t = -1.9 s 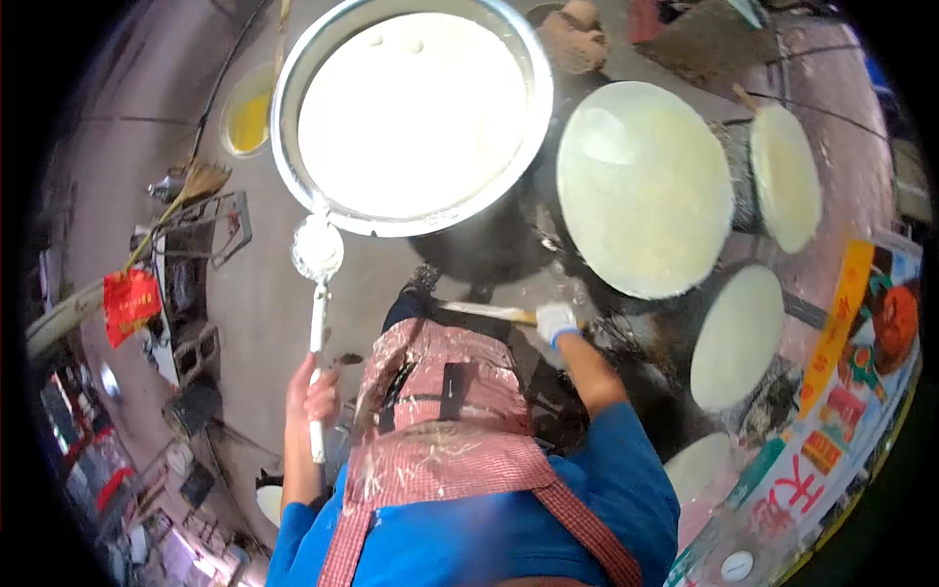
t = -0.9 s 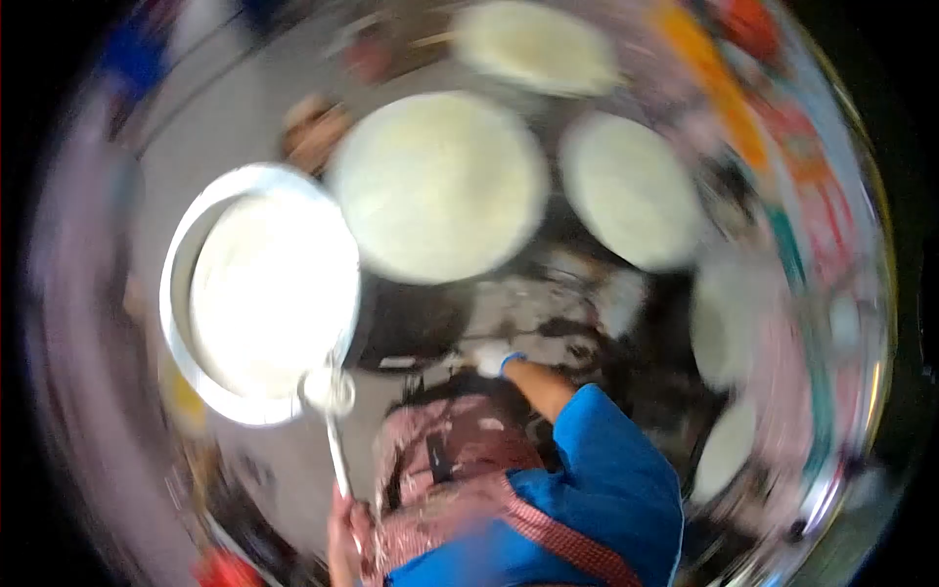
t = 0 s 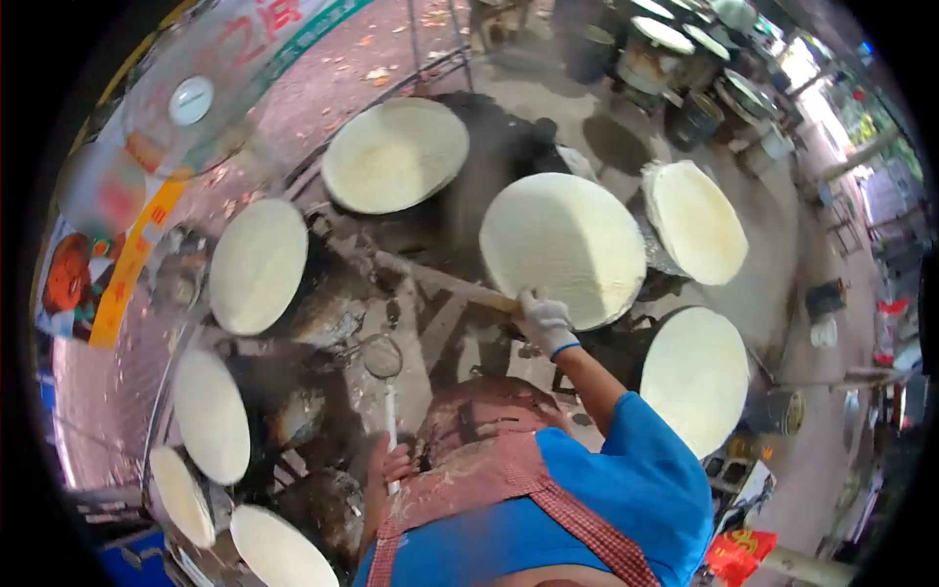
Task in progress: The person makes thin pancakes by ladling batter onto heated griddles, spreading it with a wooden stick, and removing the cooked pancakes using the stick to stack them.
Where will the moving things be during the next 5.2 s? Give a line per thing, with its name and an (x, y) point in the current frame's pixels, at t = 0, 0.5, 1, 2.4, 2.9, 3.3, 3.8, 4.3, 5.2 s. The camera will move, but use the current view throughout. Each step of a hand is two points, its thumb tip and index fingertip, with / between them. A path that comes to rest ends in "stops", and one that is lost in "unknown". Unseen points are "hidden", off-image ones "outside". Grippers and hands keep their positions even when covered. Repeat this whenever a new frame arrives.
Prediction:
metal ladle with white handle: (389, 396) (388, 344) (447, 345) (323, 346) (419, 320) (438, 328) (393, 489) outside hidden
long wooden spreading stick: (452, 285) (627, 76) (782, 254) (460, 5) (790, 222) (778, 262) (451, 176) outside hidden
thin round pancake: (562, 249) (622, 163) (710, 216) (625, 152) hidden hidden hidden hidden hidden
thin round pancake: (395, 154) (395, 154) (395, 154) (444, 84) (700, 175) (695, 226) hidden hidden hidden
left hand: (386, 436)/(399, 420) (372, 376)/(383, 375) (430, 376)/(453, 369) (318, 359)/(315, 379) (401, 344)/(420, 339) (421, 358)/(440, 350) (410, 501)/(416, 494) outside unknown
right hand: (519, 313)/(527, 305) (676, 156)/(675, 159) (745, 264)/(740, 273) (458, 49)/(462, 57) (746, 223)/(742, 227) (742, 270)/(736, 277) (505, 225)/(502, 220) outside outside

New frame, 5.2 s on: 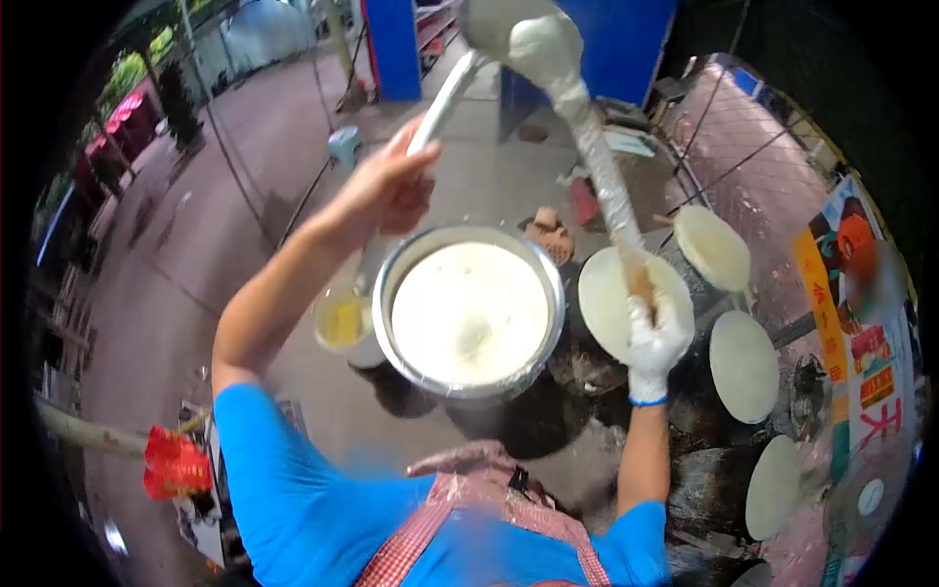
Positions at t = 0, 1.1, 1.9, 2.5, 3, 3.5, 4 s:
metal ladle with white handle: (458, 81) outside outside (771, 553) (769, 554) (768, 544) (756, 535)
long wooden spreading stick: (605, 183) outside outside outside outside outside outside
left hand: (442, 149)/(444, 127) outside (787, 586)/(802, 586) (762, 541)/(774, 546) (757, 549)/(764, 544) (754, 548)/(763, 537) (743, 541)/(750, 531)
right hand: (633, 301)/(641, 292) outside outside outside outside outside outside

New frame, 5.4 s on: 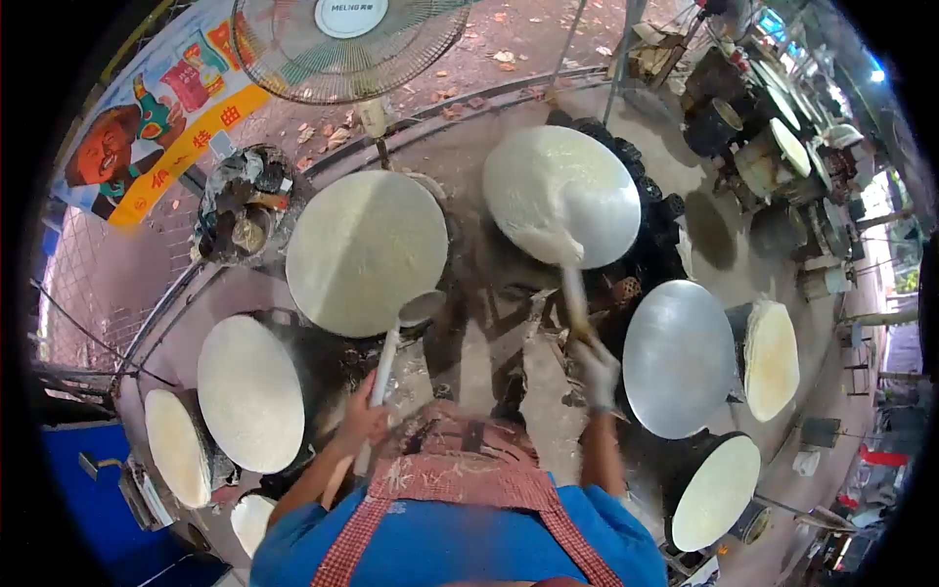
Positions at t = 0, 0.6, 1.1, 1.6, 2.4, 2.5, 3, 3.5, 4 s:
metal ladle with white handle: (389, 352) (367, 372) (414, 361) (421, 341) (413, 327) (421, 311) (522, 223) (477, 317) (400, 578)
long wooden spreading stick: (574, 293) (570, 271) (630, 234) (644, 177) (634, 203) (601, 213) (624, 263) (549, 258) (346, 466)
left hand: (388, 412)/(376, 371) (346, 411)/(352, 446) (394, 392)/(393, 417) (398, 389)/(401, 388) (400, 360)/(410, 351) (408, 333)/(415, 341) (534, 243)/(525, 237) (472, 330)/(480, 337) (417, 582)/(413, 576)
right hand: (581, 347)/(584, 339) (577, 325)/(580, 317) (629, 285)/(625, 284) (638, 227)/(633, 229) (637, 251)/(637, 251) (620, 259)/(623, 259) (623, 315)/(626, 313) (574, 350)/(589, 334) (431, 468)/(435, 460)

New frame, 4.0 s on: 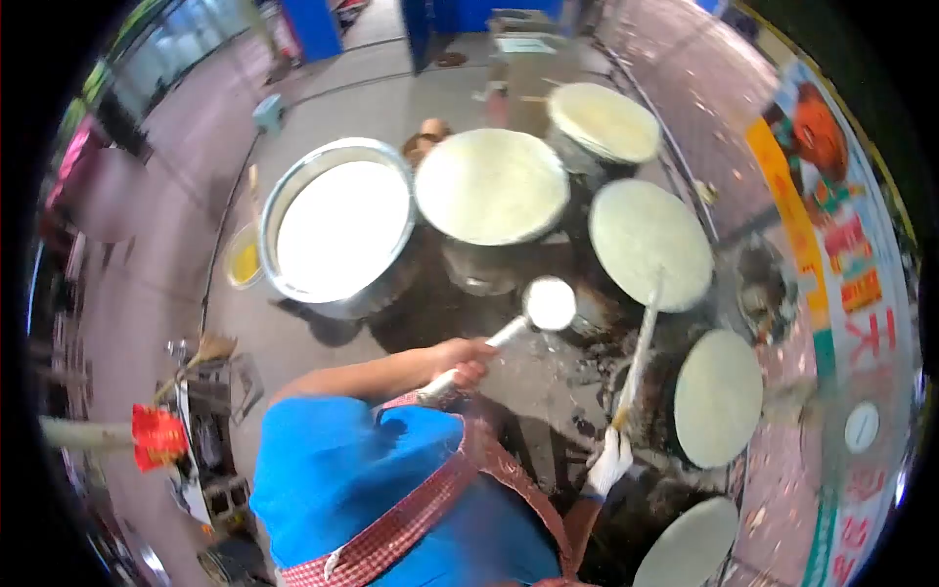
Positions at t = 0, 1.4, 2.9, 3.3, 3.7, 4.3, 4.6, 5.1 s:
metal ladle with white handle: (506, 335) (189, 86) outside outside (582, 564) (578, 544) (568, 517) (561, 511)
long wooden spreading stick: (640, 352) (304, 84) outside outside outside outside outside outside
left hand: (494, 350)/(500, 349) (179, 118)/(196, 97) outside (571, 580)/outside (566, 538)/(582, 551) (546, 528)/(576, 532) (532, 504)/(561, 502) (523, 508)/(556, 500)
right hand: (615, 430)/(609, 431) (313, 177)/(324, 176) outside outside outside outside outside outside

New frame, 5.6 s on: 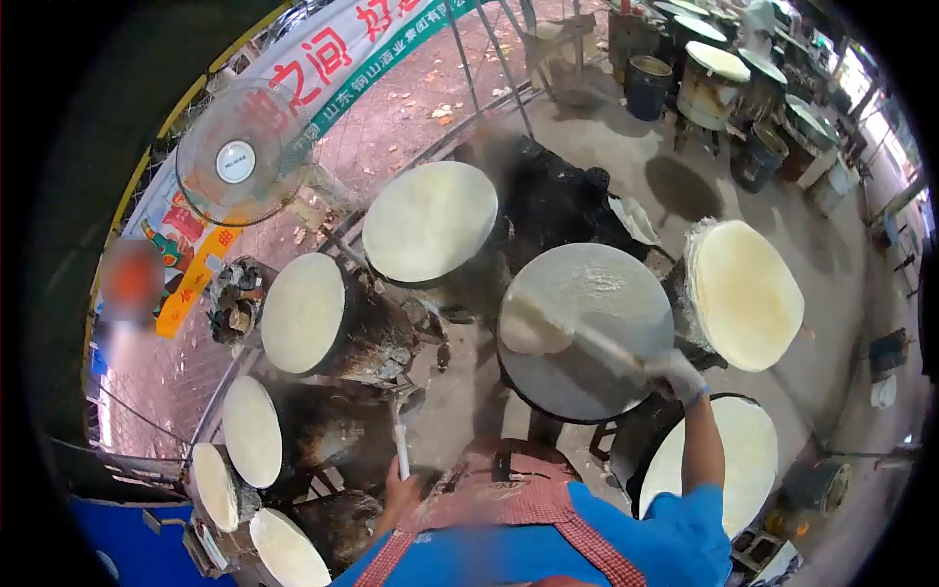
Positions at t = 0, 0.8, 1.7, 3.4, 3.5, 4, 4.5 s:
metal ladle with white handle: (401, 437) (381, 458) (339, 475) (392, 465) (383, 465) (395, 436) (512, 374)
long wooden spreading stick: (590, 340) (595, 407) (530, 435) (653, 388) (606, 387) (604, 377) (605, 423)
left hand: (414, 476)/(398, 451) (390, 492)/(376, 468) (331, 502)/(340, 503) (387, 489)/(381, 493) (381, 486)/(373, 493) (387, 452)/(379, 461) (520, 399)/(516, 382)
right hand: (645, 367)/(640, 364) (667, 442)/(667, 442) (527, 479)/(538, 471) (623, 439)/(621, 434) (591, 444)/(591, 438) (615, 429)/(622, 424) (594, 477)/(603, 471)

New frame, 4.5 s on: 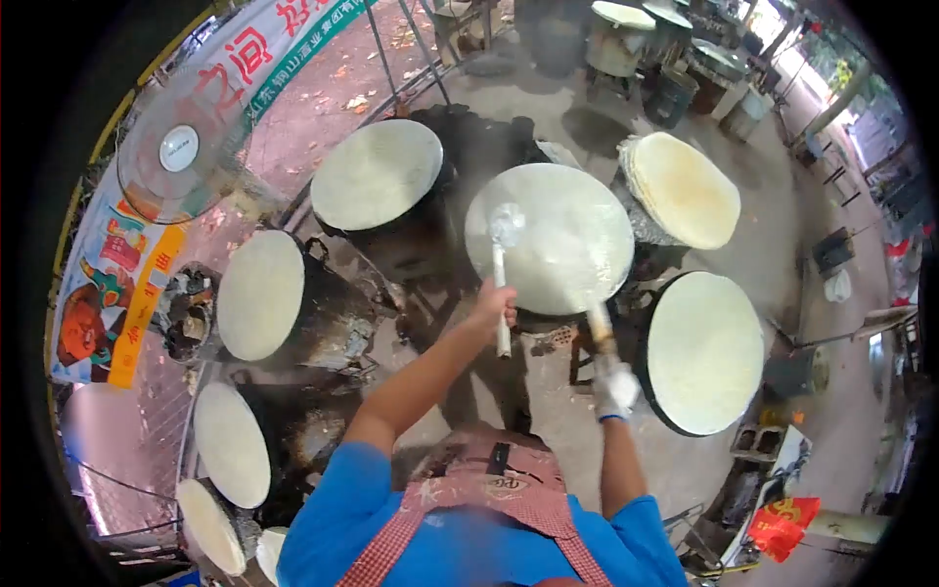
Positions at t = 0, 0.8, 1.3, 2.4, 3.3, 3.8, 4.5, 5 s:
metal ladle with white handle: (500, 269) (352, 388) (368, 560) (462, 575) outside outside outside outside
long wooden spreading stick: (596, 308) (390, 276) (285, 486) (236, 542) hidden hidden (250, 577) outside
thin round pancake: (271, 552) (271, 552) (271, 552) (271, 552) outside (194, 560) (209, 534) (209, 534)
left hand: (515, 289)/(505, 279) (367, 409)/(372, 400) (383, 561)/(382, 558) (472, 570)/(466, 568) outside outside outside outside
right hand: (603, 363)/(608, 358) (460, 337)/(459, 335) (314, 461)/(317, 447) (270, 531)/(271, 522) outside (152, 566)/(150, 558) (224, 540)/(223, 539) (234, 562)/(227, 557)

